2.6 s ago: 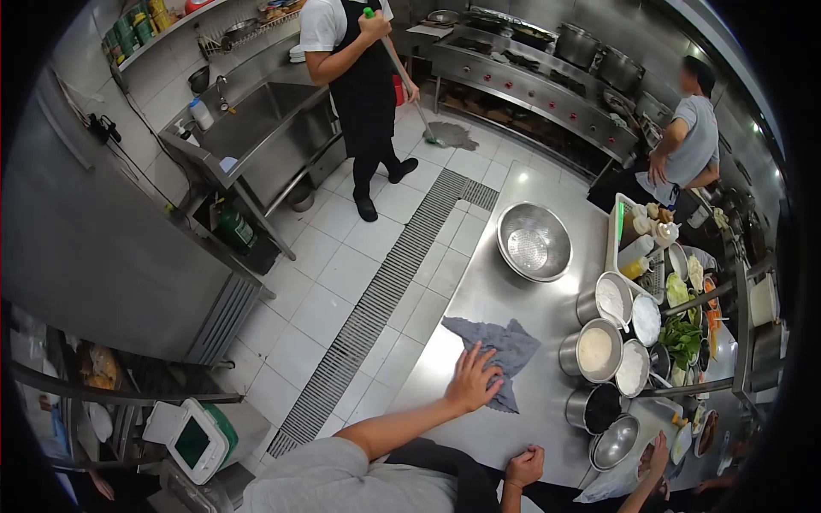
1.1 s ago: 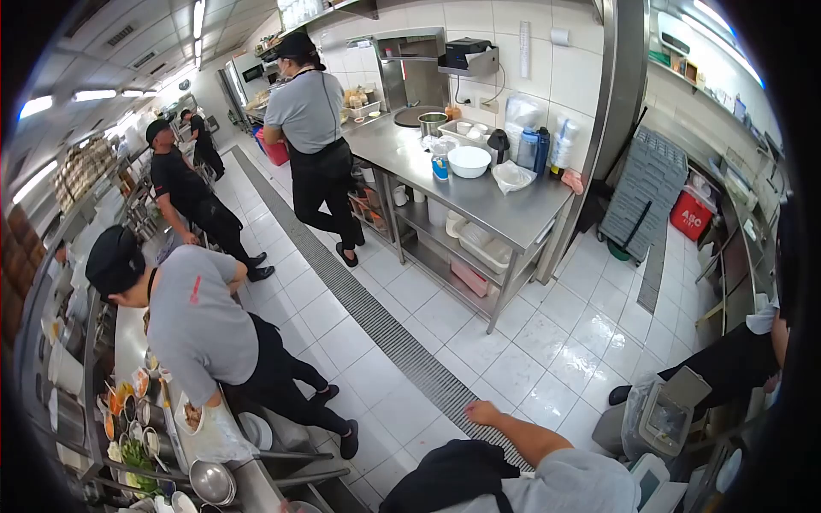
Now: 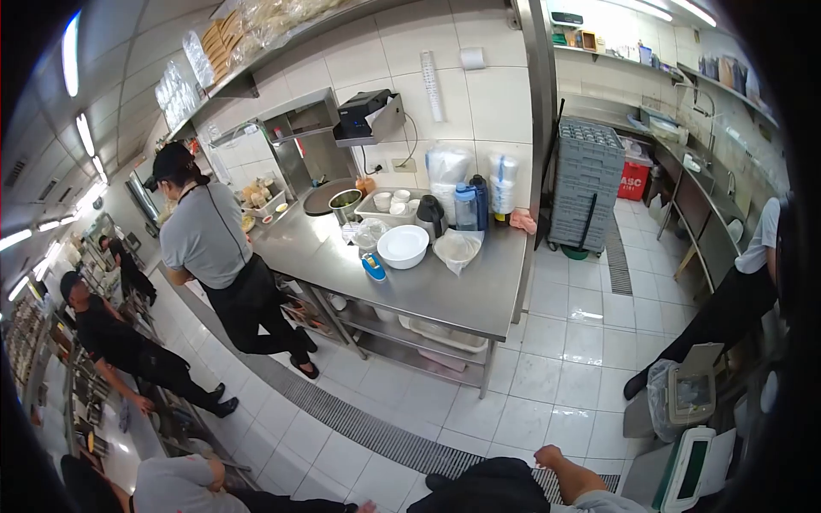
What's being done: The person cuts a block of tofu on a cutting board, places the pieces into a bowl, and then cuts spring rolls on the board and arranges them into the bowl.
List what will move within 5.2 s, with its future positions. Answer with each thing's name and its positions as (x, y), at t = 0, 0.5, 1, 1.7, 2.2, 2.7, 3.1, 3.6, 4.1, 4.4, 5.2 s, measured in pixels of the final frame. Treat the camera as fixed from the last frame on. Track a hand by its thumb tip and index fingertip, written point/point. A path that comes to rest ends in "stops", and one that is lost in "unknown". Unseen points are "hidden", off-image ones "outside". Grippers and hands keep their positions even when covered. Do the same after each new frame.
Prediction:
left hand: (375, 495)/(376, 496) (391, 465)/(398, 464) (365, 401)/(366, 400) (346, 336)/(347, 338) (326, 312)/(328, 315) (315, 277)/(318, 278) (326, 269)/(324, 263) stops
right hand: (534, 462)/(537, 462) (466, 436)/(474, 435) (358, 388)/(357, 388) (381, 311)/(382, 312) (376, 299)/(379, 300) (378, 292)/(382, 292) (381, 293)/(383, 291) (385, 293)/(385, 292) (387, 295)/(385, 292) stops

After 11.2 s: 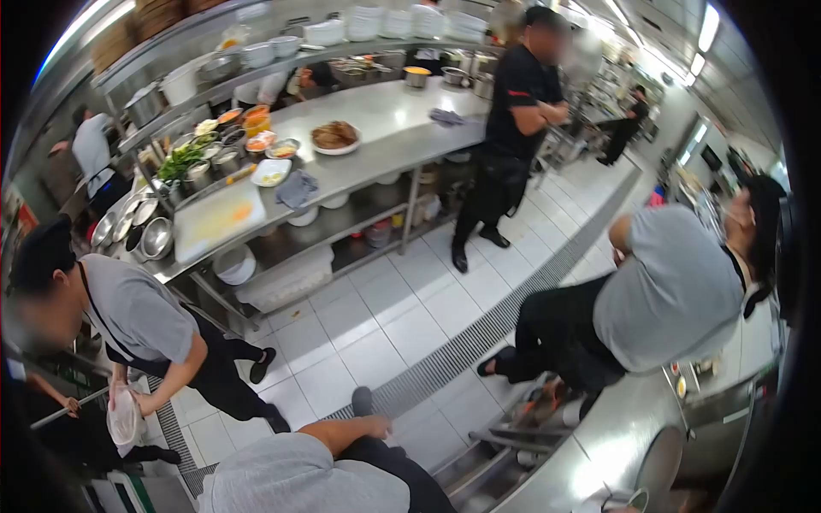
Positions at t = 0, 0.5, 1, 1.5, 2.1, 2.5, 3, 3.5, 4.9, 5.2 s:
left hand: (377, 433)/(384, 429) (320, 359)/(321, 354) (296, 375)/(295, 374) (316, 391)/(323, 395) (283, 385)/(294, 386) (246, 392)/(255, 397) (218, 381)/(227, 390) (138, 285)/(139, 286) (113, 293)/(112, 293) (126, 330)/(125, 330)
right hand: (585, 483)/(583, 477) (317, 245)/(310, 232) (325, 179)/(315, 175) (395, 274)/(392, 277) (326, 250)/(323, 253) (282, 228)/(281, 229) (270, 192)/(268, 192) (227, 190)/(226, 190) (239, 204)/(243, 203) (254, 194)/(258, 190)

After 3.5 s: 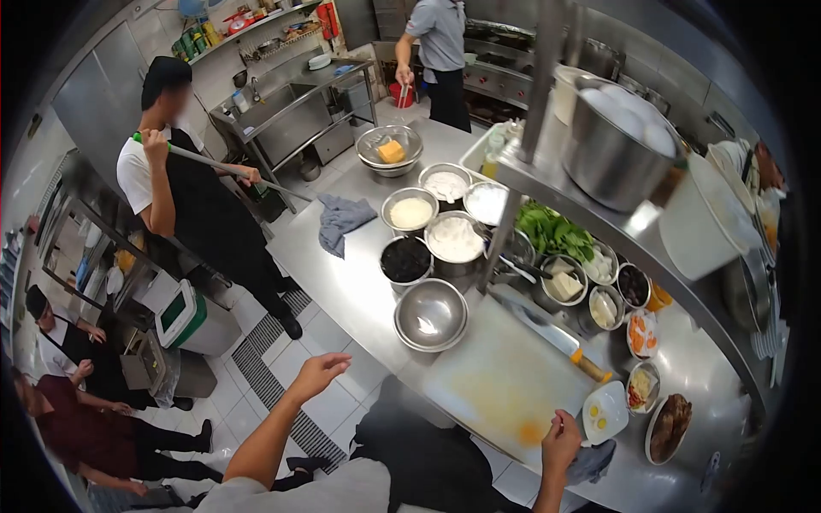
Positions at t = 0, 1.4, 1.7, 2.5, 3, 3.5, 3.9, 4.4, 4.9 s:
long knife with yellow handle: (549, 332) (549, 332) (549, 332) (558, 343) (535, 455) (534, 447) (536, 443) (542, 441) (546, 430)
golden fried tofu block: (390, 151) (390, 151) (390, 151) (390, 151) (390, 151) (390, 151) (390, 151) (390, 151) (489, 349)
left hand: (344, 365)/(348, 356) (327, 260)/(327, 255) (299, 324)/(299, 318) (340, 459)/(339, 451) (349, 460)/(354, 458) (386, 445)/(389, 439) (377, 449)/(377, 444) (442, 437)/(449, 421) (489, 368)/(524, 338)
right hand: (559, 419)/(560, 413) (543, 452)/(547, 450) (570, 431)/(578, 426) (591, 388)/(595, 376) (513, 508)/(519, 506) (506, 500)/(513, 496) (507, 495)/(511, 493) (519, 489)/(525, 481) (516, 478)/(523, 473)

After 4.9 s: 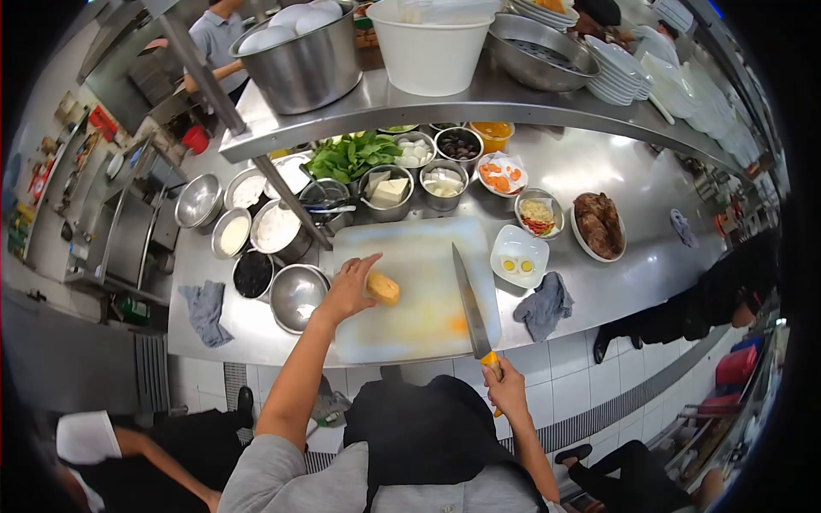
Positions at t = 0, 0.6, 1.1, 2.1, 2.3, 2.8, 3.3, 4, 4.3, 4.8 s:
long knife with yellow handle: (472, 313) (473, 305) (481, 295) (464, 290) (466, 292) (469, 297) (450, 297) (437, 308) (437, 310) (432, 299)
golden fried tofu block: (382, 287) (417, 269) (412, 288) (412, 288) (412, 288) (419, 286) stops
left hand: (374, 304)/(379, 258) (416, 282)/(415, 260) (258, 346)/(251, 337) (205, 324)/(199, 314) (278, 298)/(267, 277) (422, 310)/(413, 259) (371, 292)/(371, 281) (407, 289)/(412, 270) stops
right hand: (485, 370)/(489, 360) (479, 361)/(485, 351) (498, 348)/(502, 335) (471, 345)/(481, 334) (472, 347)/(482, 337) (480, 352)/(489, 343) (473, 363)/(481, 344) (460, 372)/(469, 352) (461, 375)/(470, 353) (456, 360)/(466, 343)

